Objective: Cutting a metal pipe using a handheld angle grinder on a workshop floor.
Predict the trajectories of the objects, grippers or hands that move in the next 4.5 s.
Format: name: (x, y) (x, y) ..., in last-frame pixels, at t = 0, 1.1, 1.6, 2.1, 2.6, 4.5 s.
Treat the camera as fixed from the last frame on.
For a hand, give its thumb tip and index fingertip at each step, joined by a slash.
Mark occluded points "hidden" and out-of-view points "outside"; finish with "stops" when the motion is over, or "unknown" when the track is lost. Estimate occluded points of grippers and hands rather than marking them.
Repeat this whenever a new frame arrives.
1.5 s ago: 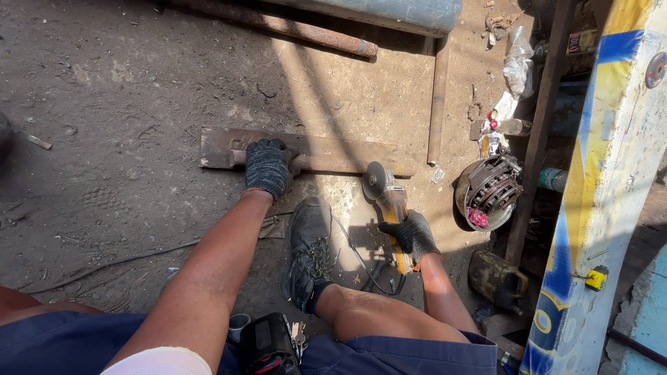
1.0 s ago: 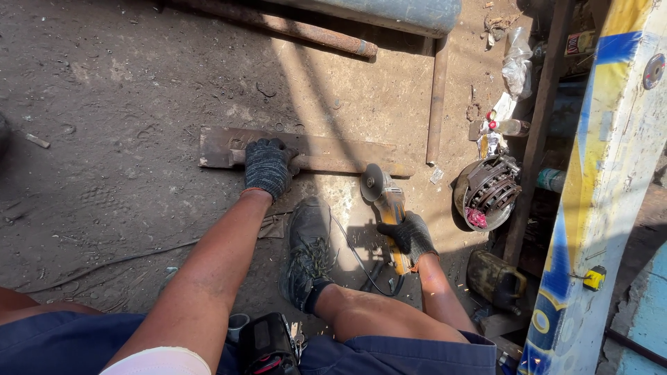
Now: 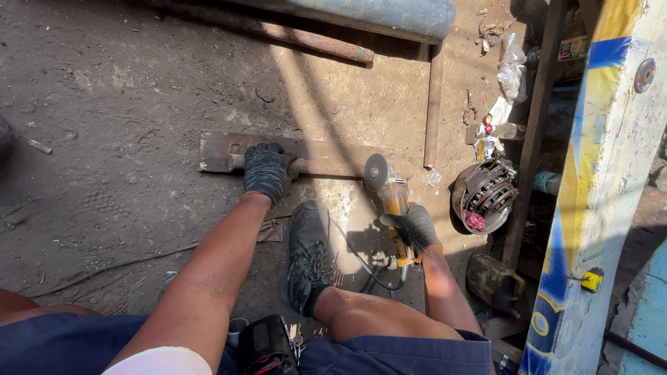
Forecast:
yellow angle grinder: (394, 200) (390, 209) (403, 212) (433, 240) (440, 255) (415, 209)
rusty metal pipe: (319, 168) (318, 167) (320, 166) (329, 168) (364, 159) (335, 168)
left hand: (296, 167)/(292, 160) (288, 172)/(286, 163) (291, 173)/(288, 161) (316, 177)/(326, 158) (354, 165)/(351, 155) (287, 176)/(283, 165)
right hand: (371, 222)/(390, 219) (373, 230)/(388, 228) (385, 228)/(399, 227) (411, 241)/(424, 238) (428, 257)/(429, 258) (400, 222)/(411, 220)

